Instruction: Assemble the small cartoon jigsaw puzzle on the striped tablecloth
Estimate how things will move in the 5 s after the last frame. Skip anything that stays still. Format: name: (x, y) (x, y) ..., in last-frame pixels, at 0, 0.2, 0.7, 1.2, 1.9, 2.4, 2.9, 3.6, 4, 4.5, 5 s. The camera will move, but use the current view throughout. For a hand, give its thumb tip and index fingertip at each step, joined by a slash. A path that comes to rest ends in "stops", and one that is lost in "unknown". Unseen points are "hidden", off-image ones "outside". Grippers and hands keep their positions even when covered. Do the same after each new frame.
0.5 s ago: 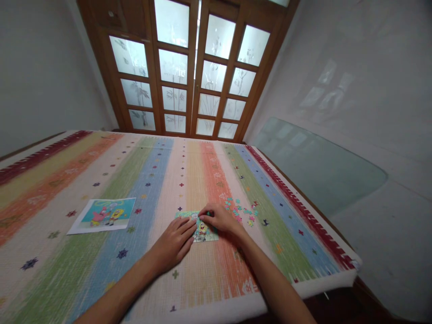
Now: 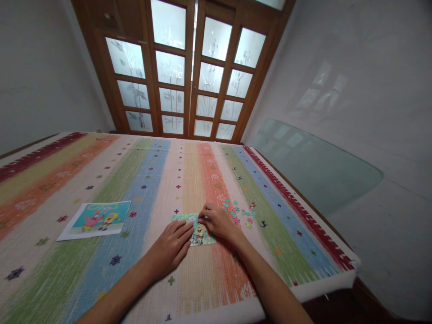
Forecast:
left hand: (188, 242)/(198, 230) (188, 242)/(198, 230) (188, 242)/(198, 230) (188, 242)/(197, 231) (192, 240)/(196, 239) (192, 239)/(195, 238) (191, 242)/(196, 236) (184, 241)/(187, 229) (171, 249)/(177, 215) (170, 243)/(175, 213) (169, 242)/(175, 212)
right hand: (199, 221)/(199, 222) (199, 221)/(198, 223) (199, 223)/(197, 223) (198, 224)/(197, 222) (198, 224)/(199, 222) (197, 223)/(199, 222) (198, 222)/(199, 222) (195, 219)/(193, 216) (198, 242)/(196, 210) stops

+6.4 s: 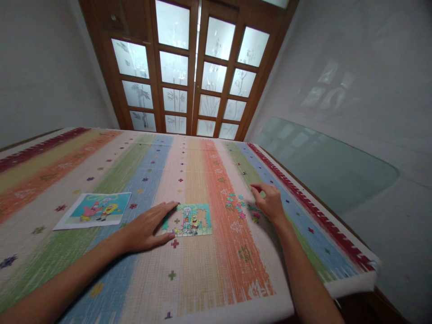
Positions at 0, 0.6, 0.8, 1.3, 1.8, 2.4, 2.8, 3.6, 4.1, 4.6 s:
teal jigsaw piece: hidden (242, 201) (242, 202) (213, 212) (202, 223) (202, 223) (202, 224) (202, 225) hidden hidden
right hand: (252, 189)/(248, 189) (244, 205)/(241, 204) (245, 205)/(243, 205) (215, 214)/(211, 211) (205, 223)/(202, 225) (207, 223)/(205, 225) (208, 224)/(204, 225) (232, 205)/(226, 205) (250, 209)/(246, 210) (255, 222)/(254, 219)

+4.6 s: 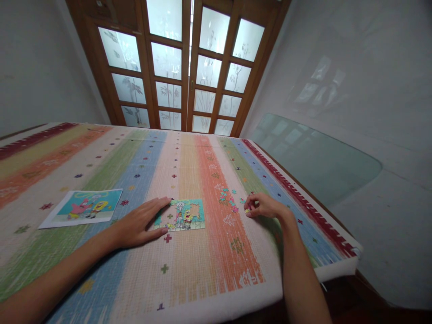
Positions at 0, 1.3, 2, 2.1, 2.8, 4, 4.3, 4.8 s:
turquoise jigsaw piece: (247, 212) (191, 212) (192, 214) (192, 214) (192, 214) hidden hidden hidden
right hand: (248, 216)/(246, 212) (191, 213)/(190, 213) (192, 214)/(192, 216) (192, 214)/(191, 217) (193, 215)/(190, 219) (241, 193)/(233, 194) (241, 198)/(235, 198) (245, 207)/(238, 202)

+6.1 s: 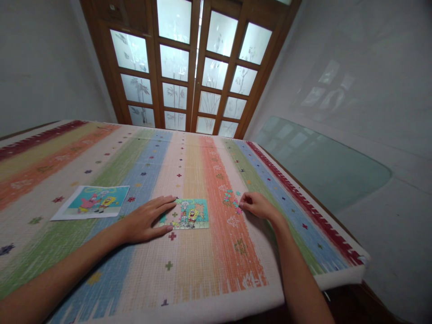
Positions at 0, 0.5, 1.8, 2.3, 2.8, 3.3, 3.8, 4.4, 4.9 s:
pink and teal jigsaw piece: (239, 205) (219, 208) (215, 210) (189, 205) (178, 206) hidden hidden hidden hidden
right hand: (239, 205)/(242, 207) (220, 205)/(225, 206) (216, 213)/(216, 214) (190, 212)/(189, 206) (180, 208)/(179, 206) (191, 197)/(187, 196) (257, 189)/(254, 189) (254, 192)/(249, 192) (255, 202)/(256, 202)

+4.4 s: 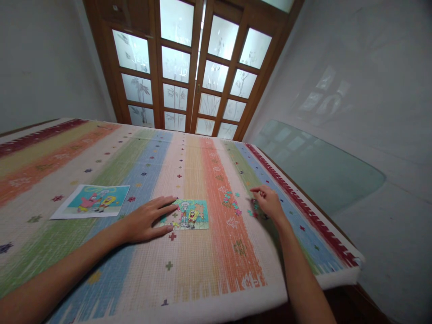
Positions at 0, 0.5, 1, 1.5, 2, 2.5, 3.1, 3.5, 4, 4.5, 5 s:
plain teal jigsaw piece: (250, 212) (250, 212) (250, 212) (250, 212) (250, 212) (244, 206) (244, 210) (244, 210) (233, 206) (204, 208) (202, 207)
right hand: (253, 193)/(248, 193) (253, 204)/(255, 204) (255, 200)/(256, 203) (256, 216)/(256, 215) (252, 214)/(258, 213) (245, 207)/(247, 208) (243, 215)/(249, 214) (243, 215)/(249, 212) (234, 208)/(235, 209) (205, 212)/(206, 208) (202, 210)/(202, 209)

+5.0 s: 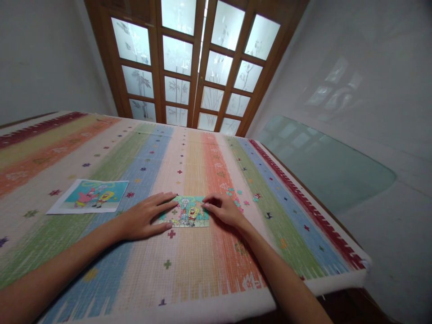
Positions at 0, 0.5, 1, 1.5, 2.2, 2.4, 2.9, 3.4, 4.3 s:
multicolored jigsaw piece: (257, 196) (257, 196) (257, 196) (257, 196) (256, 197) (253, 196) (250, 197) (224, 201) (245, 201)
right hand: (203, 207)/(203, 206) (199, 207)/(197, 208) (201, 207)/(199, 209) (207, 205)/(202, 208) (260, 197)/(255, 197) (254, 196)/(252, 197) (250, 197)/(253, 198) (225, 201)/(225, 202) (245, 202)/(247, 203)

